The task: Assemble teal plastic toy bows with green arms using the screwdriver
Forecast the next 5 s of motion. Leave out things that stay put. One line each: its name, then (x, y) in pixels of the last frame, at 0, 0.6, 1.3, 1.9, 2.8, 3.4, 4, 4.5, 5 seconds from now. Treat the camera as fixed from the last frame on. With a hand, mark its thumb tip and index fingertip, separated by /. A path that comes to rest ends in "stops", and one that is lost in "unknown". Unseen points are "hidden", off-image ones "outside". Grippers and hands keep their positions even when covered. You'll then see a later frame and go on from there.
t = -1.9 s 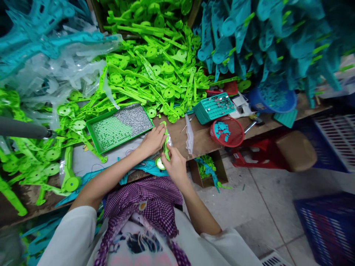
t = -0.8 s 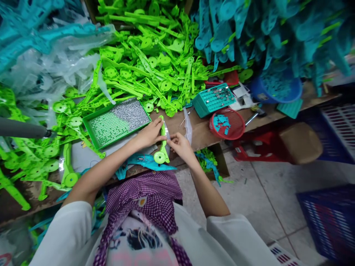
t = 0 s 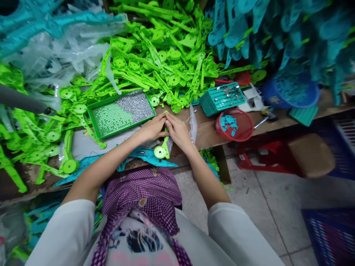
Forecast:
teal plastic toy bow: (119, 161) (119, 161) (119, 161) (119, 161) (119, 161) (122, 155) (122, 151) stops
green bow arm with clear blade: (166, 140) (166, 137) (167, 134) (167, 137) (165, 133) (165, 133) (163, 128) stops
left hand: (168, 133)/(171, 117) (163, 131)/(169, 118) (163, 132)/(169, 118) (167, 135)/(169, 119) (153, 157)/(154, 153) (160, 157)/(162, 148) (159, 152)/(161, 143) stops
right hand: (166, 121)/(163, 113) (162, 145)/(162, 129) (160, 147)/(159, 130) (168, 123)/(164, 113) (159, 146)/(157, 131) (160, 147)/(157, 133) (158, 140)/(155, 126) (163, 154)/(157, 144) (165, 153)/(156, 144)

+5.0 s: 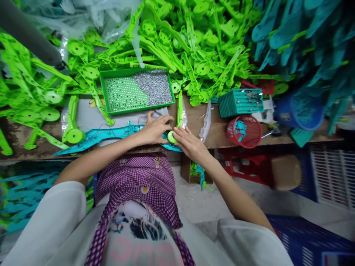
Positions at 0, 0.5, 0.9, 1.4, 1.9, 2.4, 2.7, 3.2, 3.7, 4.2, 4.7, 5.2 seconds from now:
teal plastic toy bow: (128, 132) (129, 132) (128, 132) (127, 133) (127, 132) (128, 132) (129, 131) (129, 131) (130, 132) (135, 132) (136, 134) (132, 134)
green bow arm with clear blade: (180, 117) (180, 117) (180, 118) (179, 117) (179, 117) (179, 123) (179, 122) (178, 124) (179, 128) (179, 130) (182, 125) (179, 127)
left hand: (169, 140)/(173, 133) (169, 140)/(171, 133) (167, 139)/(172, 133) (166, 140)/(172, 133) (174, 141)/(174, 133) (173, 143)/(174, 134) (173, 143)/(174, 134) (173, 143)/(174, 134) (179, 134)/(172, 133) (183, 147)/(187, 138) (187, 145)/(188, 140) (177, 142)/(178, 132)
right hand: (175, 143)/(169, 132) (180, 144)/(169, 135) (180, 143)/(170, 134) (185, 145)/(170, 136) (181, 144)/(172, 137) (178, 107)/(175, 95) (178, 108)/(174, 97) (178, 107)/(174, 96) (179, 107)/(176, 95) stops

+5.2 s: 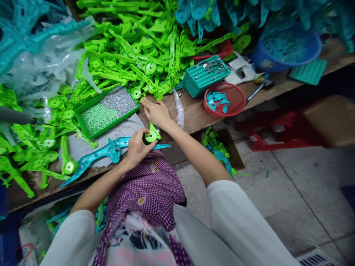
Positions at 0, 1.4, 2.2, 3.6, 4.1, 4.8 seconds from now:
green bow arm with clear blade: (151, 127) (152, 127) (149, 120) (149, 123) (150, 120) (152, 119)
left hand: (155, 141)/(149, 132) (155, 142)/(156, 134) stops
right hand: (146, 109)/(140, 101) (146, 109)/(140, 101) (158, 141)/(152, 133) (147, 114)/(141, 109) (165, 141)/(161, 137) (159, 138)/(160, 142)

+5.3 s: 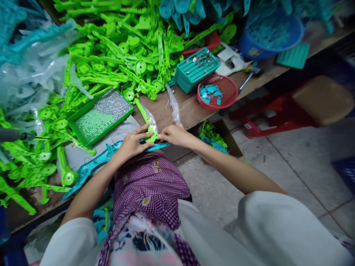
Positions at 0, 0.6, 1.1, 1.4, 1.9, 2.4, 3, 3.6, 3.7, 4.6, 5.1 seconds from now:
teal plastic toy bow: (109, 153) (111, 154) (115, 155) (115, 155) (117, 154) (123, 153) (123, 154) (121, 154) (120, 154) (113, 154) (116, 155)
green bow arm with clear blade: (146, 120) (143, 118) (146, 121) (147, 122) (150, 130) (154, 142) (140, 111) (148, 130) (145, 121) stops
gray electric screwdriver: (10, 135) (10, 135) (10, 135) (10, 135) (10, 135) (32, 102) (69, 90) (62, 59) (76, 36) (129, 60) (116, 35)
left hand: (154, 144)/(154, 133) (154, 145)/(154, 134) (152, 146)/(155, 137) (153, 147)/(156, 138) (154, 148)/(156, 139) (155, 149)/(153, 143) (155, 149)/(151, 145) (153, 148)/(154, 141) (152, 148)/(156, 139) stops
right hand: (159, 135)/(165, 142) (149, 121)/(142, 118) (146, 111)/(137, 108) (147, 112)/(137, 109) (36, 104)/(35, 90) outside/(6, 122) (36, 101)/(57, 108) (27, 72)/(55, 90) (42, 59)/(70, 79) (108, 58)/(118, 70) (75, 51)/(88, 53)

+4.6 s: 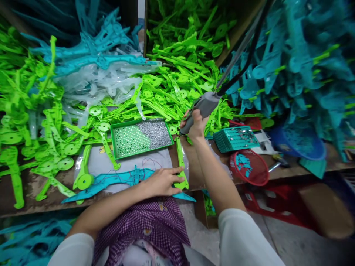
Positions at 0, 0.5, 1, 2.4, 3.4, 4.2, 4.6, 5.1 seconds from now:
green bow arm with clear blade: (181, 161) (181, 162) (178, 148) (181, 161) (181, 161) (179, 151) (179, 168) (179, 159)
gray electric screwdriver: (200, 111) (216, 102) (141, 110) (225, 157) (210, 147) (150, 119) (171, 109) (256, 204)
left hand: (180, 191)/(185, 181) (181, 193)/(185, 181) (181, 194)/(180, 183) (180, 191)/(185, 181) (181, 191)/(184, 180) (180, 194)/(178, 183) (179, 188)/(181, 179) (180, 185)/(181, 176)
right hand: (194, 109)/(187, 113) (187, 102)/(186, 101) (133, 113)/(132, 116) (219, 161)/(199, 146) (218, 157)/(196, 148) (145, 125)/(140, 125) (168, 119)/(157, 113) (238, 206)/(210, 173)

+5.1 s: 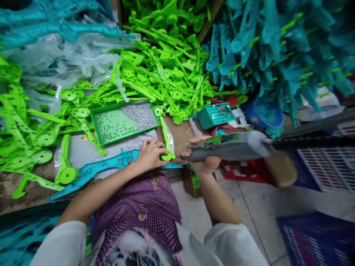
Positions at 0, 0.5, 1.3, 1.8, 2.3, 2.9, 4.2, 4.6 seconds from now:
teal plastic toy bow: (122, 160) (122, 160) (122, 160) (123, 161) (130, 179) (138, 127) (113, 132) (101, 131)
green bow arm with clear blade: (166, 138) (167, 138) (167, 139) (169, 149) (182, 157) (172, 119) (158, 117) (149, 112)
gray electric screwdriver: (227, 148) (220, 143) (202, 134) (163, 78) (15, 102) stops
left hand: (168, 162)/(169, 154) (168, 162)/(169, 154) (168, 161)/(169, 153) (163, 170)/(171, 158) (171, 180)/(179, 168) (156, 126)/(148, 120) (117, 124)/(111, 110) (98, 122)/(84, 110)
right hand: (215, 161)/(193, 142) (205, 153)/(186, 139) (187, 144)/(176, 139) (169, 120)/(173, 91) (211, 140)/(205, 135) (188, 134)/(180, 122) (188, 130)/(181, 123) (186, 128)/(176, 120)

